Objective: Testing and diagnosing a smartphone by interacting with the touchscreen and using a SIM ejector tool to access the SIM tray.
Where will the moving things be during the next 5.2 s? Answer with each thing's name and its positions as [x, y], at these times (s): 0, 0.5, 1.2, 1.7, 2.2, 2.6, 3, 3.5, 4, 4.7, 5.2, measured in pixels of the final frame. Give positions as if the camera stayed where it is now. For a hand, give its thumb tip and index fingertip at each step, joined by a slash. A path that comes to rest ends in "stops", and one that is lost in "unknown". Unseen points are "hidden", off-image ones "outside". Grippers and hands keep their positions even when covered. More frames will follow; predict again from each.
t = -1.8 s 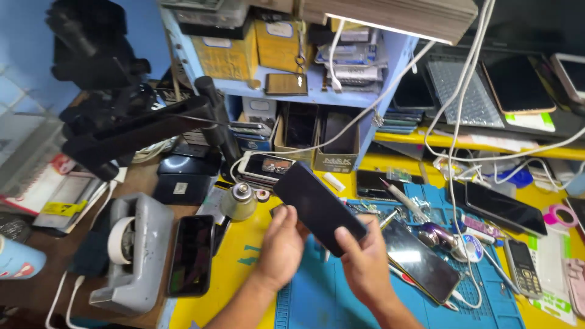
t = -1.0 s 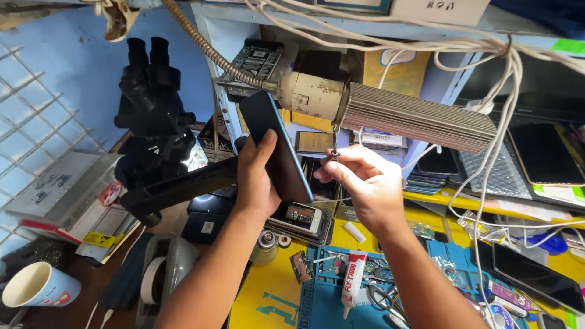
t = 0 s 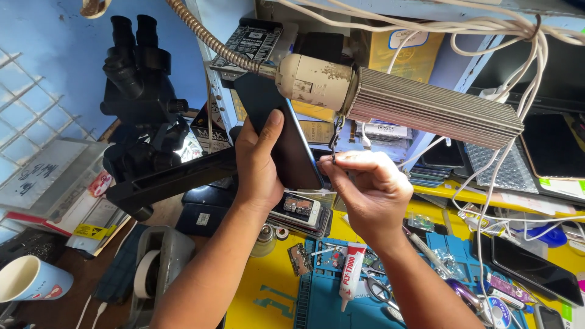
blue smartphone with black screen: [280, 133] [274, 129] [304, 255] [310, 305] [306, 303] [295, 304] [303, 310] [305, 314] [304, 314] outside outside
small SIM card tray: hidden hidden hidden hidden outside [337, 328] [340, 323] stops
left hand: [279, 103]/[274, 103] [278, 108]/[268, 105] [307, 242]/[296, 226] [323, 303]/[313, 294] [318, 295]/[308, 290] [300, 288]/[295, 280] [313, 301]/[306, 287] [316, 309]/[308, 292] [314, 310]/[306, 291] [326, 326]/[319, 310] outside/[327, 326]
right hand: [325, 169]/[334, 161] [325, 168]/[335, 163] [358, 278]/[359, 268] outside outside outside [350, 326]/[350, 320] outside outside outside/[337, 316] outside/[352, 315]

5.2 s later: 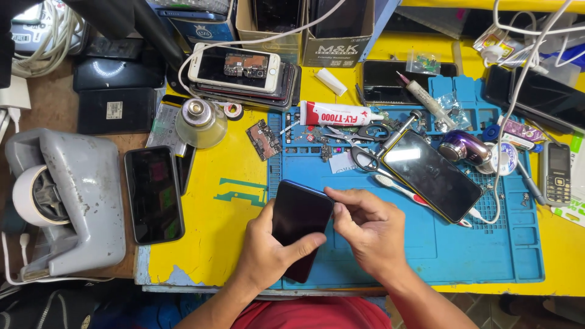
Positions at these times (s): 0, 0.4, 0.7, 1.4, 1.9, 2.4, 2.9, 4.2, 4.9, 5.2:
blue smartphone with black screen: [299, 228] [302, 230] [314, 237] [290, 236] [293, 241] [295, 244] [290, 244] [302, 246] [295, 214] [311, 204]
left hand: [319, 235]/[301, 207] [322, 255]/[286, 222] [312, 269]/[290, 224] [279, 223]/[272, 215] [288, 238]/[278, 229] [295, 243]/[283, 232] [298, 244]/[284, 232] [307, 244]/[284, 235] [286, 228]/[280, 172] [320, 269]/[293, 191]
right hand: [334, 207]/[329, 192] [343, 223]/[339, 214] [347, 243]/[326, 200] [349, 229]/[341, 217] [350, 244]/[342, 238] [337, 242]/[329, 236] [309, 237]/[306, 232] [273, 223]/[269, 222] [304, 255]/[316, 193] [309, 244]/[324, 185]

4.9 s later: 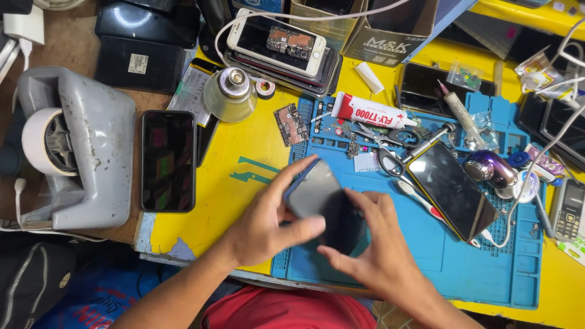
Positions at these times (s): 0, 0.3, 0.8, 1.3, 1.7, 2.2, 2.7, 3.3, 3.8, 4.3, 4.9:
blue smartphone with black screen: [324, 208] [339, 201] [340, 204] [330, 207] [325, 207] [320, 214] [315, 219] [311, 222] [307, 230] [311, 250] [305, 258]
left hand: [320, 222]/[317, 163] [339, 268]/[322, 184] [335, 265]/[327, 187] [307, 235]/[299, 177] [298, 216]/[293, 179] [282, 209]/[285, 187] [272, 216]/[275, 197] [265, 220]/[270, 202] [260, 235]/[268, 206] [270, 241]/[288, 214] [269, 239]/[281, 229]
right hand: [322, 251]/[345, 190] [331, 241]/[354, 183] [330, 246]/[352, 183] [325, 251]/[348, 191] [319, 251]/[345, 190] [316, 253]/[342, 192] [318, 257]/[341, 193] [316, 258]/[329, 196] [315, 266]/[321, 205] [324, 280]/[320, 221] [323, 284]/[317, 229]

